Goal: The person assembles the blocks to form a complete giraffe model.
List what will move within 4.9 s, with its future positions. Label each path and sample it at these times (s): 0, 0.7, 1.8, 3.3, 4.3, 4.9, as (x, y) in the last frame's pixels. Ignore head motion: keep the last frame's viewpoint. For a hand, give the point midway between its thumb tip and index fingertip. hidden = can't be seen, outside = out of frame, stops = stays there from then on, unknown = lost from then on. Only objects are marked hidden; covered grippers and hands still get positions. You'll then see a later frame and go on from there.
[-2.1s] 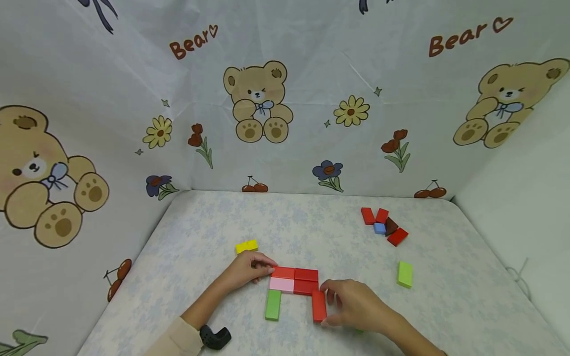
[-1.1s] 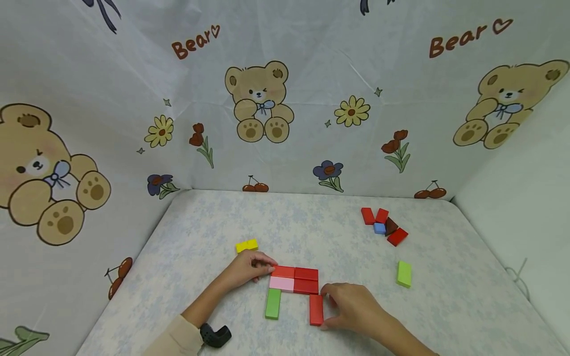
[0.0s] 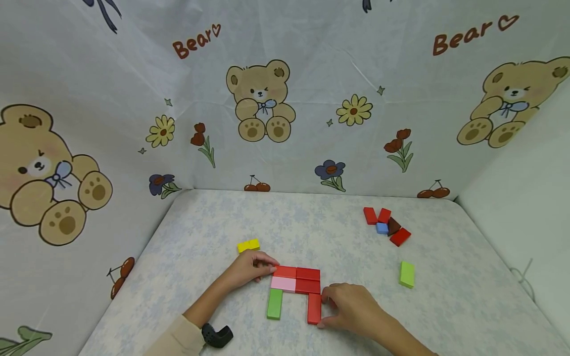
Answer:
green square block: hidden hidden (371, 309) (313, 313) (283, 328) (277, 331)
right hand: (324, 320) (325, 318) (371, 318) (318, 323) (292, 337) (284, 339)

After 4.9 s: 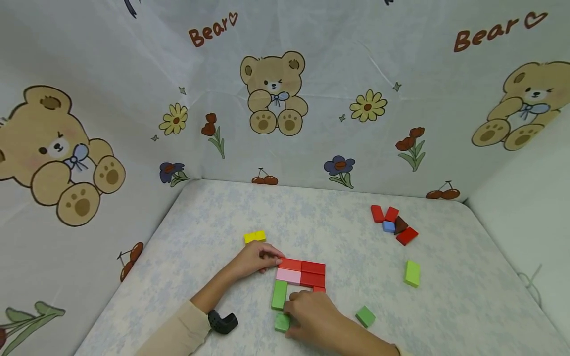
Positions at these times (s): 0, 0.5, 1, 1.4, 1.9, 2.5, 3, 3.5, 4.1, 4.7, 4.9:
green square block: (365, 316) (365, 316) (365, 316) (365, 316) (365, 316) (365, 316) (365, 316) (367, 317) (362, 315) (346, 322) (341, 328)
right hand: (289, 331) (290, 329) (288, 326) (289, 327) (296, 321) (329, 311) (355, 313) (362, 325) (363, 324) (352, 332) (345, 338)

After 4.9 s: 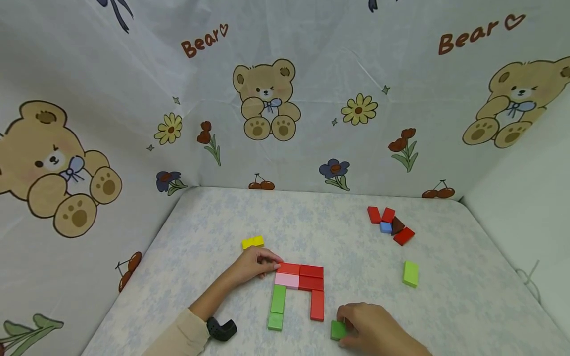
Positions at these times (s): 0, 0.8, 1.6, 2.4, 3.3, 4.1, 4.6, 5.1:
green square block: (338, 330) (326, 334) (319, 330) stops
lime green rectangular block: (411, 274) (411, 274) (411, 274) (411, 274) hidden (410, 271) (395, 271) (357, 272)
right hand: (343, 340) (334, 344) (330, 343) (328, 340) (384, 274) (415, 277) (399, 275) (361, 277)

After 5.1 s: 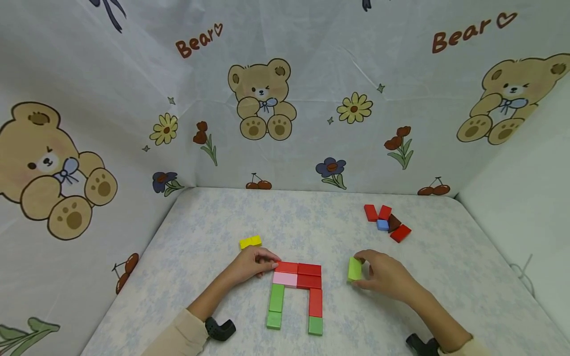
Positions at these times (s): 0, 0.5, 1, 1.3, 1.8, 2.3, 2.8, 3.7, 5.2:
lime green rectangular block: (354, 270) (333, 269) stops
dark red rectangular block: (400, 232) (400, 232) (400, 232) (400, 232) (400, 232) (400, 232) (402, 232) (407, 226) (347, 244)
right hand: (359, 274) (337, 274) (332, 275) (331, 273) (363, 230) (399, 216) (409, 231) (410, 230) (349, 248)

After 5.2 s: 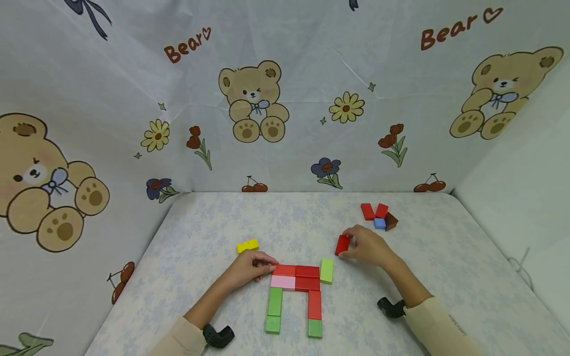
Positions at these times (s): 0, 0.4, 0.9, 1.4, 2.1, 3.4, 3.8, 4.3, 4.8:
dark red rectangular block: (343, 244) (342, 247) (336, 246) (329, 247) stops
red rectangular block: (368, 211) (368, 211) (368, 211) (368, 211) (368, 211) (367, 212) (366, 211) (362, 212) (344, 221)
right hand: (346, 247) (350, 242) (343, 242) (335, 243) (334, 245) (370, 205) (370, 213) (366, 211) (346, 221)

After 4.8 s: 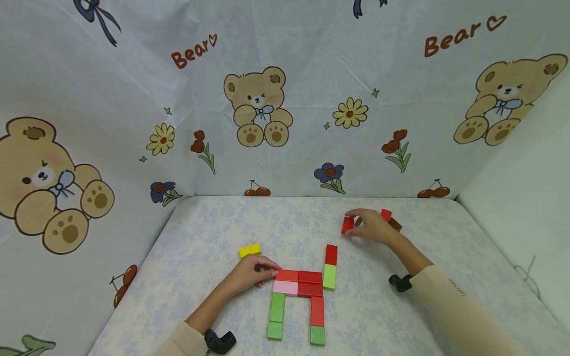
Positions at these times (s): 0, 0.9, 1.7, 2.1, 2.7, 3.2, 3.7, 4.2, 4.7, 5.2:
red rectangular block: (347, 225) (342, 233) (335, 235) stops
red rectangular block: (386, 215) (386, 215) (386, 215) (386, 215) (386, 215) (386, 215) (385, 216) (384, 216) (375, 213) (354, 216)
right hand: (350, 226) (349, 230) (341, 232) (340, 234) (341, 232) (376, 208) (392, 213) (391, 216) (382, 214) (360, 218)

